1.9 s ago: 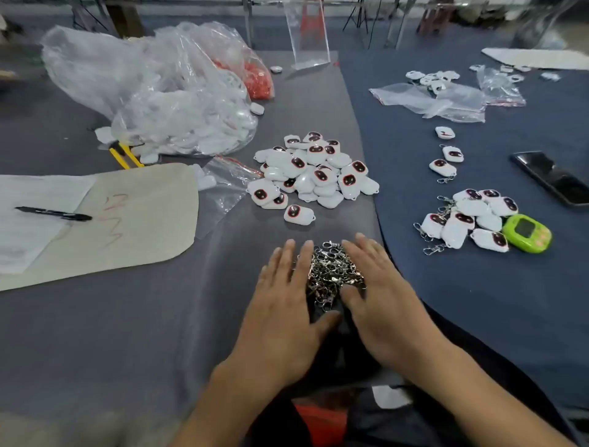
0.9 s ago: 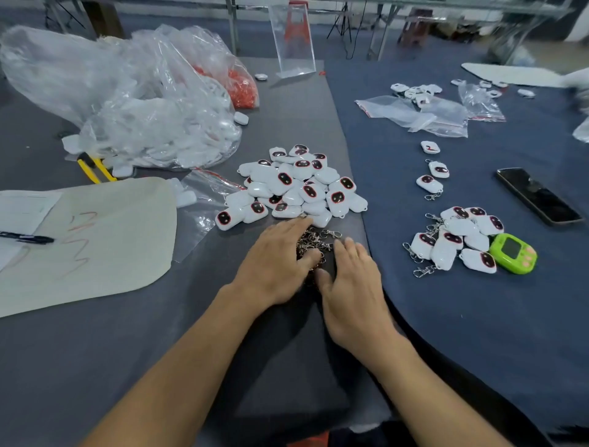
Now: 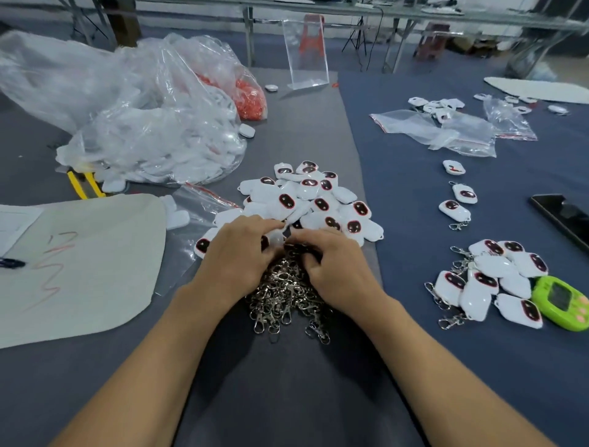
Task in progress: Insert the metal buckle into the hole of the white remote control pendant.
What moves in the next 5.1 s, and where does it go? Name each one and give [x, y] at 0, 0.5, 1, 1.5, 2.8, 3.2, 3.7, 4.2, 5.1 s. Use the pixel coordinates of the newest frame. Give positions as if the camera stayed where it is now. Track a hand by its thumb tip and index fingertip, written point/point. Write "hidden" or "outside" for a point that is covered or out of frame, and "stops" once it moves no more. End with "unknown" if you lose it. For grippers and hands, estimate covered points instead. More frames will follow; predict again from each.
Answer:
white remote control pendant: [272, 240] [253, 228] [270, 237] [266, 232] [266, 231] [261, 231] [267, 238] [268, 232] [326, 241]
metal buckle with ring: hidden hidden [297, 238] [297, 233] [301, 231] [302, 233] [301, 236] [296, 222] [298, 247]
left hand: [282, 239]/[284, 224] [261, 230]/[264, 217] [298, 241]/[301, 229] [297, 237]/[296, 232] [296, 233]/[296, 223] [294, 238]/[294, 221] [300, 236]/[298, 232] [295, 222]/[296, 220] [296, 245]/[304, 242]
right hand: [310, 255]/[287, 238] [295, 250]/[294, 245] [301, 234]/[296, 232] [298, 238]/[292, 237] [302, 238]/[301, 241] [312, 235]/[310, 237] [307, 237]/[305, 240] [273, 253]/[264, 248] [299, 248]/[299, 244]

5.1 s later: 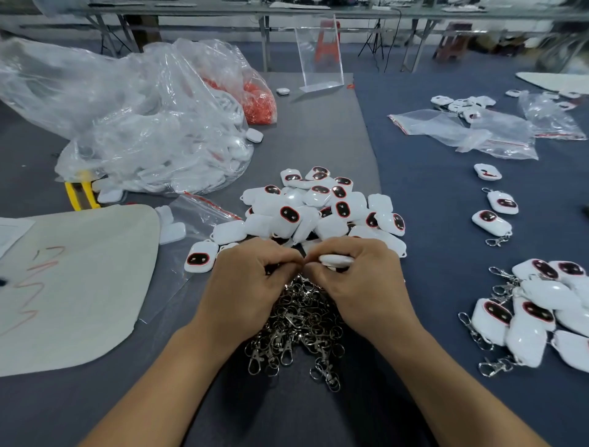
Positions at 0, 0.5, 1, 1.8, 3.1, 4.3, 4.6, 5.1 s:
white remote control pendant: [336, 261] [341, 261] [348, 254] [330, 255] [314, 273] [314, 273] [318, 268] [328, 270]
metal buckle with ring: [302, 267] [307, 266] [306, 269] [271, 255] [292, 280] [288, 274] [293, 271] [304, 266]
left hand: [300, 265]/[309, 262] [304, 264]/[312, 258] [303, 269]/[306, 260] [269, 255]/[272, 249] [289, 286]/[304, 267] [290, 280]/[292, 279] [294, 273]/[296, 274] [310, 275]/[302, 260]
right hand: [304, 269]/[304, 264] [311, 269]/[311, 271] [314, 262]/[313, 263] [305, 266]/[300, 257] [314, 264]/[303, 256] [315, 260]/[305, 264] [323, 259]/[308, 258] [328, 258]/[309, 264]

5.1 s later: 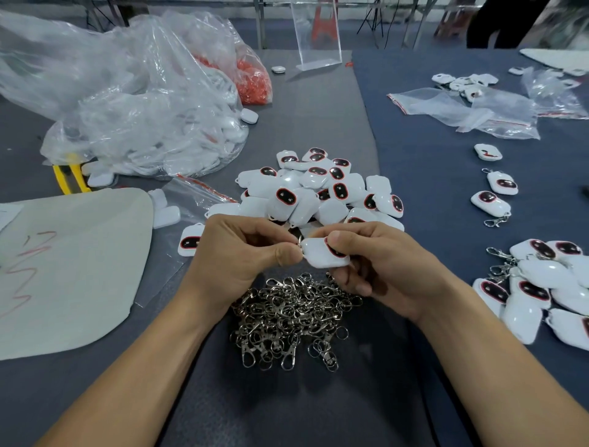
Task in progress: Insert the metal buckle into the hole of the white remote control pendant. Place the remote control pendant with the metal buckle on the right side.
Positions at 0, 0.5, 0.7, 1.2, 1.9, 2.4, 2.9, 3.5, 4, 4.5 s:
white remote control pendant: [325, 252] [324, 241] [323, 250] [322, 235] [327, 231] [328, 231] [325, 232] [315, 241] [421, 220] [451, 228]
metal buckle with ring: [300, 247] [300, 253] [298, 256] [300, 252] [302, 245] [304, 232] [300, 236] [289, 253] [410, 262] [463, 246]
left hand: [306, 256]/[299, 241] [317, 254]/[303, 247] [303, 264]/[298, 263] [303, 241]/[304, 238] [313, 241]/[313, 238] [312, 237]/[319, 228] [305, 241]/[307, 247] [299, 250]/[289, 262] [289, 243]/[291, 226] [324, 266]/[331, 227]
right hand: [325, 239]/[305, 246] [325, 230]/[307, 234] [325, 237]/[308, 242] [327, 224]/[311, 223] [335, 219]/[315, 218] [335, 220]/[316, 217] [334, 220]/[319, 218] [321, 224]/[309, 227] [420, 198]/[413, 190] [365, 243]/[374, 249]

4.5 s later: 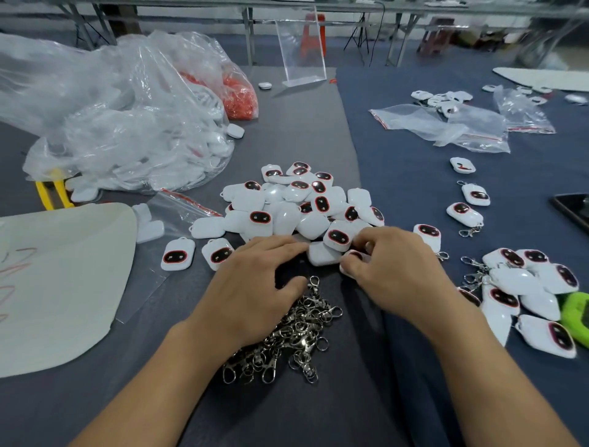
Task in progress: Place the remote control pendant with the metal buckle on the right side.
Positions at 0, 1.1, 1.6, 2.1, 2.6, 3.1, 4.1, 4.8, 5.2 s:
white remote control pendant: [353, 263] [314, 266] [314, 245] [325, 254] [333, 261] [354, 257] [390, 260] [369, 252] [352, 256]
metal buckle with ring: hidden hidden [287, 259] [303, 271] [312, 282] [328, 284] [357, 284] [328, 263] [317, 275]
left hand: [306, 278]/[312, 239] [309, 303]/[313, 287] [290, 256]/[291, 245] [297, 270]/[307, 258] [311, 272]/[307, 269] [327, 287]/[323, 285] [355, 282]/[374, 267] [325, 271]/[332, 259] [317, 283]/[321, 270]
right hand: [346, 255]/[354, 260] [312, 258]/[301, 241] [315, 247]/[318, 235] [306, 275]/[307, 270] [327, 278]/[316, 273] [340, 269]/[325, 263] [352, 273]/[356, 271] [329, 267]/[334, 264] [320, 274]/[318, 274]

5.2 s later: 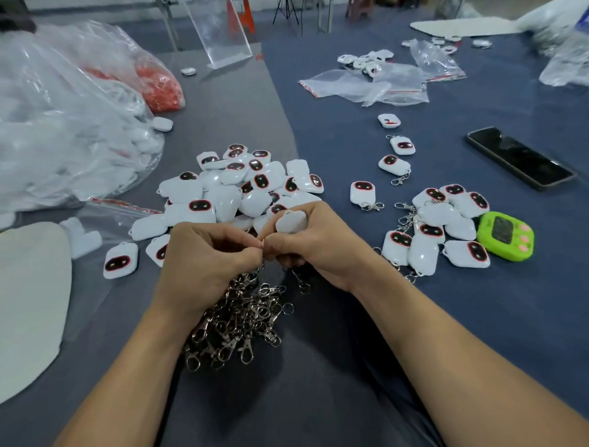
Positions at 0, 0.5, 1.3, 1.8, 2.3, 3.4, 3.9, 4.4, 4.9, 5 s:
white remote control pendant: [291, 222] [284, 223] [269, 242] [266, 247] [268, 234] [226, 219] [234, 213] [246, 213] [241, 213] [254, 217]
metal buckle with ring: [261, 247] [266, 246] [260, 256] [257, 250] [255, 243] [236, 242] [238, 238] [246, 235] [234, 232] [233, 234]
left hand: [262, 254]/[264, 242] [269, 258]/[265, 253] [267, 262]/[268, 257] [268, 253]/[263, 252] [253, 233]/[247, 220] [229, 232]/[228, 229] [233, 222]/[237, 224] [242, 223]/[246, 221] [230, 236]/[233, 235] [232, 236]/[236, 232]
right hand: [266, 246]/[263, 246] [290, 236]/[277, 226] [278, 239]/[270, 232] [274, 244]/[267, 238] [276, 234]/[268, 223] [242, 225]/[233, 211] [249, 214]/[236, 203] [260, 210]/[244, 203] [257, 202]/[247, 191] [265, 207]/[265, 198]

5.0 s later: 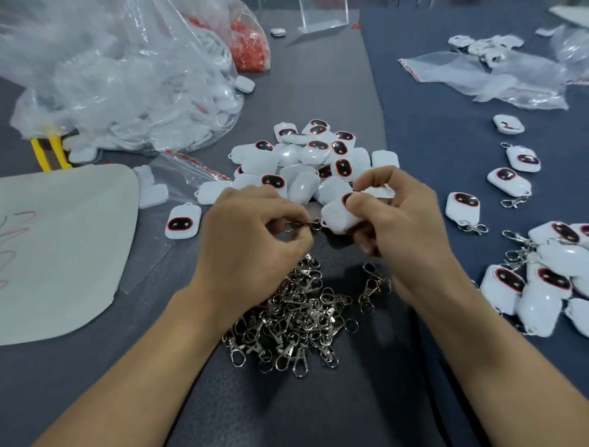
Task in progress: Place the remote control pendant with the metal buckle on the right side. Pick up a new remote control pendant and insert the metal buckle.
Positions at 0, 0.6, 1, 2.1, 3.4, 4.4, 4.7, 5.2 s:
white remote control pendant: [343, 214] [444, 235] [509, 249] stops
metal buckle with ring: [306, 224] hidden hidden [464, 255] stops
white remote control pendant: hidden [371, 207] [362, 198] [351, 217] [336, 242] [335, 221] [332, 226] [329, 236]
left hand: [305, 226]/[310, 222] [318, 246]/[316, 239] [315, 261]/[312, 255] [307, 241]/[314, 231] [309, 237]/[314, 225] [315, 253]/[318, 246] [313, 251]/[321, 243] [314, 248]/[317, 244]
right hand: [347, 201]/[352, 191] [425, 209]/[411, 210] [373, 202]/[354, 194] [340, 214]/[328, 209] [307, 226]/[304, 228] [331, 220]/[323, 206] [325, 214]/[335, 205] [325, 218]/[326, 219]

